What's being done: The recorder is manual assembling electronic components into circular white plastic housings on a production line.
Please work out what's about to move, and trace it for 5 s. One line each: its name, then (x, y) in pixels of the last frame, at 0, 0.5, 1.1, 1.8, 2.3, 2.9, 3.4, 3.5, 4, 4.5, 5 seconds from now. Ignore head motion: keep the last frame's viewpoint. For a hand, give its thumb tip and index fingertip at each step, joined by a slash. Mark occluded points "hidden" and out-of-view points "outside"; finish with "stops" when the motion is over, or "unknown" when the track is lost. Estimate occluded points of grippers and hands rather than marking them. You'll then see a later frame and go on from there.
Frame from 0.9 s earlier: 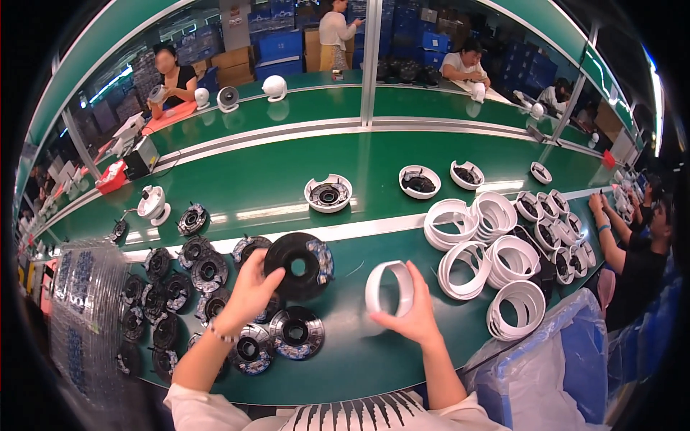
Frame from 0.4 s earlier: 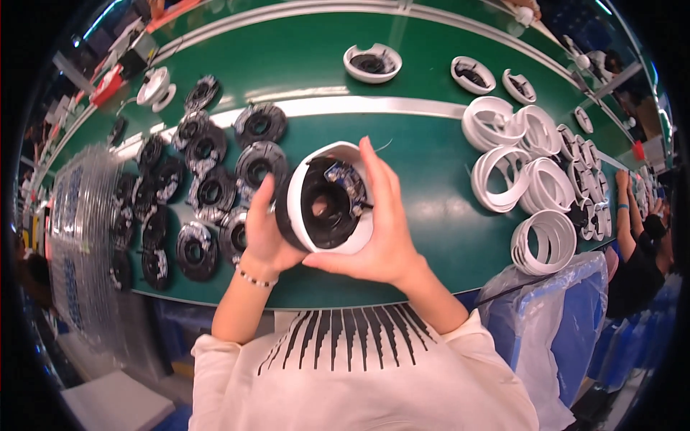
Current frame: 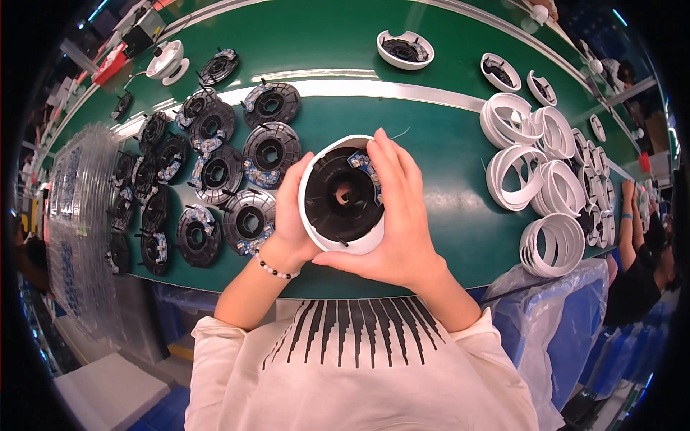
black disc with blue circuit board: (343, 195) (351, 185) (385, 99) (371, 43) (386, 46) (480, 78) (497, 90) (497, 92) (513, 131) (439, 43) (480, 48)
white plastic ring housing: (344, 196) (352, 184) (386, 98) (371, 43) (385, 46) (480, 78) (497, 90) (498, 93) (515, 133) (439, 43) (480, 49)
white plastic ring housing: (516, 176) (516, 176) (516, 176) (529, 174) (428, 203) (434, 201) (434, 201) (434, 201) (434, 201) (421, 204) (433, 196)
black disc with blue circuit board: (219, 67) (219, 67) (219, 67) (219, 67) (219, 67) (219, 67) (219, 67) (219, 67) (219, 67) (219, 67) (386, 40)
left hand: (305, 154)/(355, 151) (309, 151)/(364, 148) (366, 59)/(391, 81) (332, 46)/(330, 34) (370, 39)/(359, 52) (436, 84)/(432, 77) (430, 82)/(436, 87) (435, 89)/(440, 91) (452, 126)/(451, 113) (413, 53)/(416, 55) (367, 59)/(343, 43)
right hand: (326, 254)/(379, 141) (332, 238)/(385, 132) (464, 163)/(512, 140) (506, 191)/(513, 189) (402, 244)/(411, 218) (477, 109)/(454, 110) (475, 131)/(458, 126) (482, 129)/(461, 122) (488, 98)/(481, 121) (402, 237)/(439, 173) (411, 230)/(462, 166)

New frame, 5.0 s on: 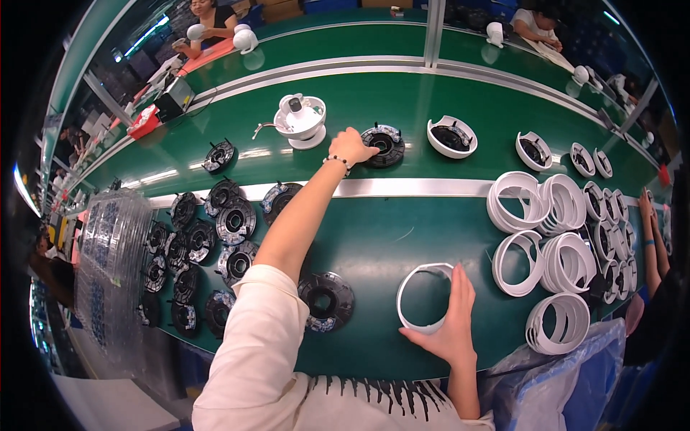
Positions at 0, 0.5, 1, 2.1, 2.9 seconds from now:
white plastic ring housing: (429, 298) (438, 267) (343, 311) (333, 308) (324, 142)
black disc with blue circuit board: (381, 145) (396, 253) (310, 327) (338, 302) (331, 144)
left hand: (374, 152)/(351, 135) (380, 230)/(380, 222) (295, 319)/(330, 302) (297, 311)/(339, 276) (301, 127)/(314, 134)
right hand: (408, 328)/(456, 269) (422, 301)/(474, 244) (334, 356)/(371, 263) (326, 348)/(362, 267) (503, 295)/(520, 278)

